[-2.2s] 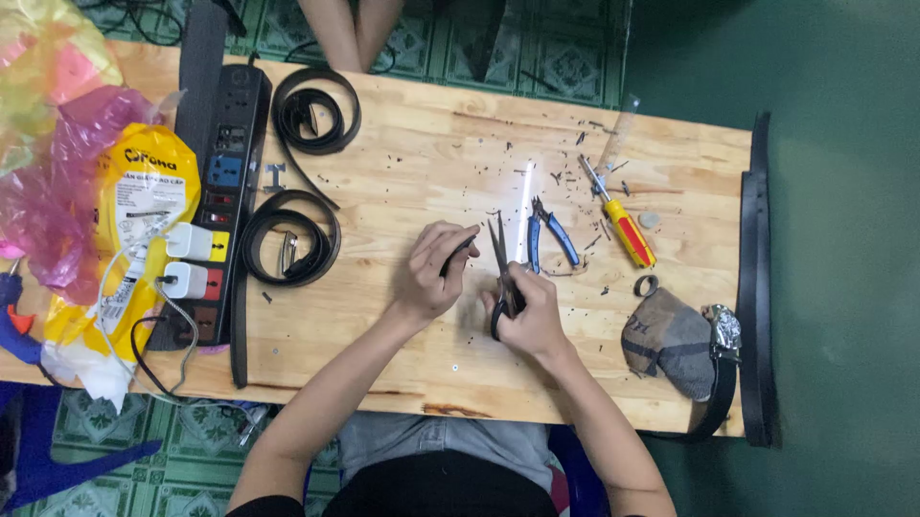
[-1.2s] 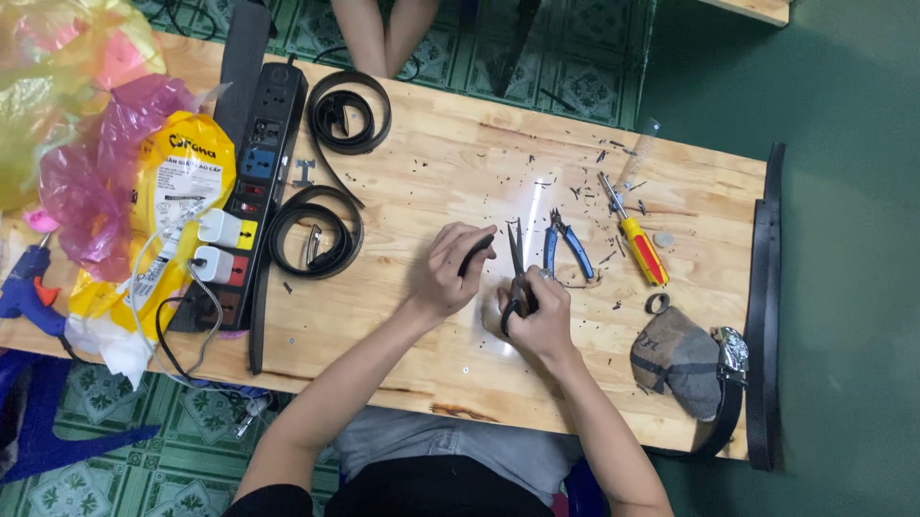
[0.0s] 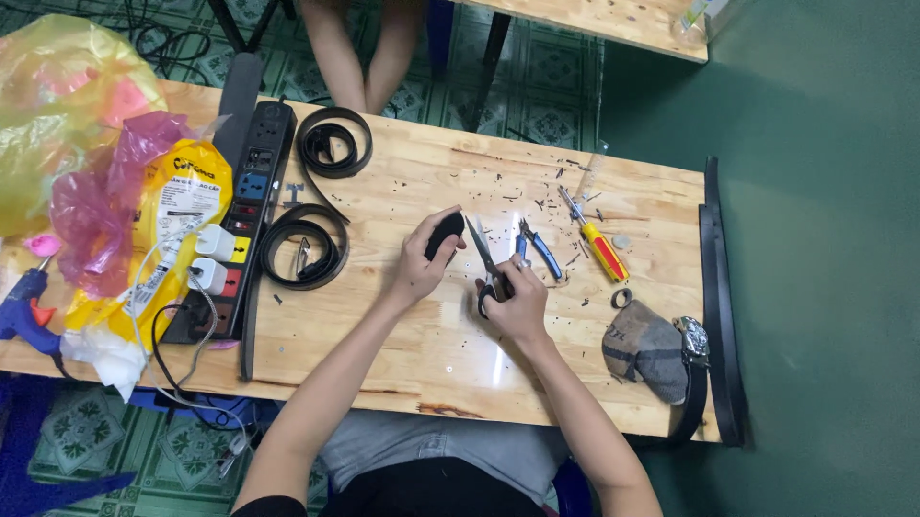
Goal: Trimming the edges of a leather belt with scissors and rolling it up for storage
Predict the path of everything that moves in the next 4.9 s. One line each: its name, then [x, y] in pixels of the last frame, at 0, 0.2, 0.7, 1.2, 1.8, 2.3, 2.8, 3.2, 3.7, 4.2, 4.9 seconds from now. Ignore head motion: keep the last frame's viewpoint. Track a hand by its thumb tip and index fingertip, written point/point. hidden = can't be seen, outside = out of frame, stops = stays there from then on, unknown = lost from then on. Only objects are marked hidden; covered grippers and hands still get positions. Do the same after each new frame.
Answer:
right hand: [479, 285]/[493, 278] [477, 278]/[488, 265] [476, 280]/[485, 264] [476, 282]/[482, 265] [470, 281]/[476, 259] [473, 281]/[478, 261] [480, 280]/[481, 261] [479, 277]/[482, 256] [483, 275]/[484, 262] stops

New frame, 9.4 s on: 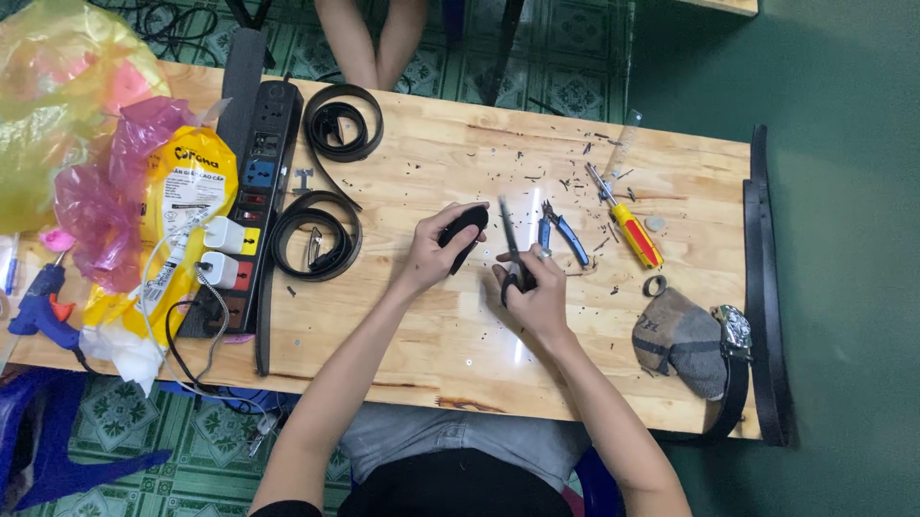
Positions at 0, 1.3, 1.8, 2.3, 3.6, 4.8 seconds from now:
left hand: [476, 225]/[485, 207] [478, 224]/[486, 207] [480, 228]/[487, 209] [476, 224]/[484, 204] [462, 237]/[475, 224] [468, 231]/[482, 218]
right hand: [496, 268]/[498, 261] [505, 281]/[500, 265] [507, 281]/[501, 266] [509, 284]/[506, 264] [520, 287]/[516, 271] [512, 273]/[510, 263]

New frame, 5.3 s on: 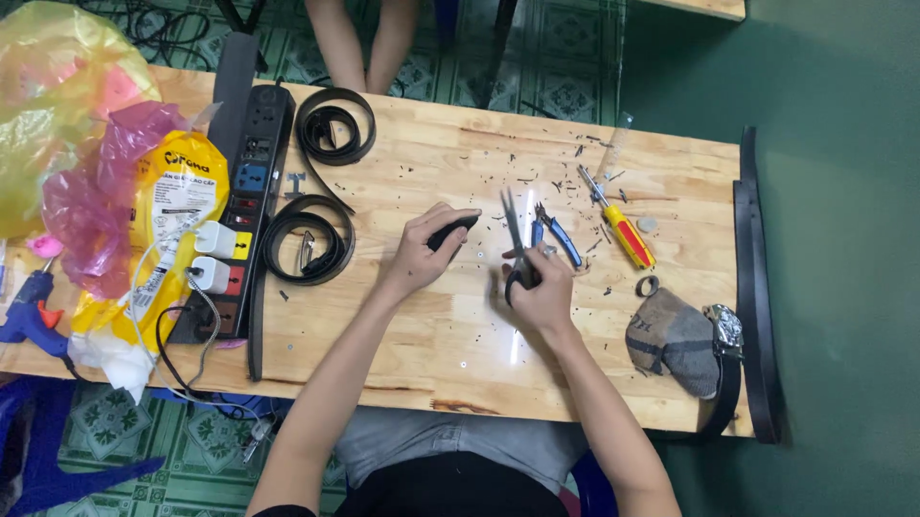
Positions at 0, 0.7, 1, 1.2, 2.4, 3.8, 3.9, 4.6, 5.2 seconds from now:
black-handled scissors: [519, 251] [503, 259] stops
left hand: [466, 225]/[480, 214] [466, 220]/[476, 209] [462, 221]/[473, 213] [455, 219]/[470, 215] [450, 216]/[470, 210] [479, 236]/[475, 218] [477, 235]/[476, 229] [472, 233]/[469, 212] [480, 240]/[468, 207]

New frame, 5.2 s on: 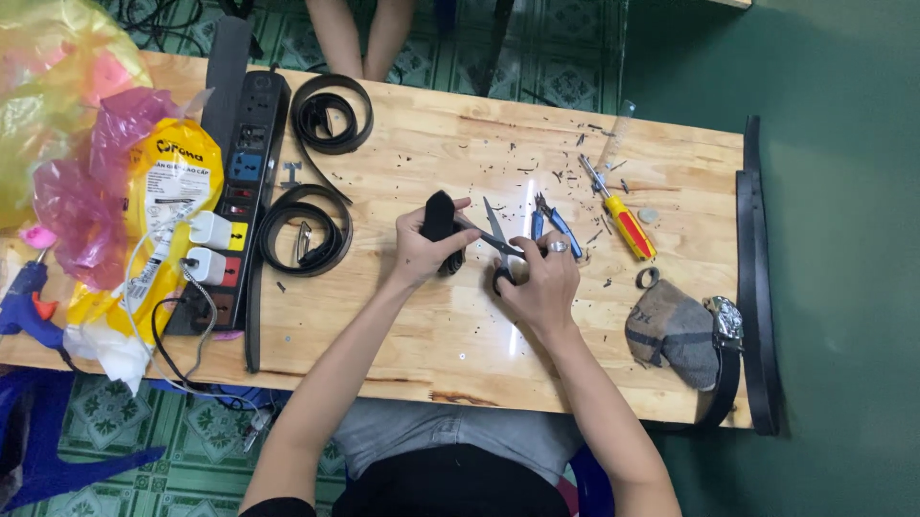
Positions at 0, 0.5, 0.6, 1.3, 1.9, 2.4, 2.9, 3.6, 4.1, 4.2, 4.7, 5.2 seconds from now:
left hand: [479, 232]/[466, 198] [465, 217]/[452, 190] [459, 211]/[447, 190] [476, 227]/[465, 198] [480, 233]/[472, 194] [469, 218]/[456, 184] [456, 208]/[450, 200] [469, 222]/[451, 182] [453, 207]/[435, 174] [457, 211]/[440, 177] [470, 230]/[464, 183] [482, 239]/[470, 186]
right hand: [504, 266]/[514, 243] [514, 266]/[520, 243] [515, 266]/[521, 242] [506, 257]/[523, 245] [502, 256]/[520, 244] [500, 257]/[514, 247] [506, 257]/[521, 244] [503, 269]/[514, 252] [490, 285]/[501, 273] [510, 286]/[490, 269] [550, 281]/[499, 298] [538, 278]/[493, 302]

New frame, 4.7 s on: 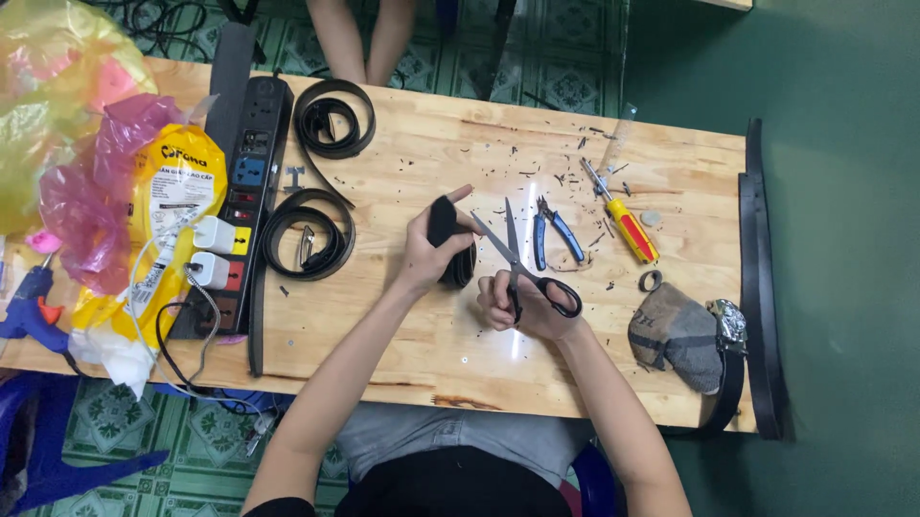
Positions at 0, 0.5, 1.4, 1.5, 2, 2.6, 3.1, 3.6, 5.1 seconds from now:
black-handled scissors: [516, 264] [507, 267] [521, 261] [522, 261] [566, 224] [560, 220] [577, 220] [553, 221] [553, 227]
rolled black leather belt with pointed tip: [453, 247] [458, 251] [448, 243] [449, 246] [455, 250] [451, 247] [445, 243] [444, 241] [464, 281]
left hand: [472, 234]/[466, 187] [485, 243]/[472, 190] [465, 218]/[449, 174] [475, 232]/[452, 172] [484, 242]/[474, 204] [472, 226]/[463, 194] [454, 208]/[449, 192] [454, 209]/[447, 197] [468, 242]/[478, 224]
right hand: [553, 285]/[502, 303] [541, 283]/[495, 306] [560, 280]/[507, 297] [562, 281]/[508, 296] [534, 250]/[549, 229] [544, 244]/[555, 232] [574, 244]/[571, 232] [559, 251]/[553, 238] [467, 302]/[495, 281]

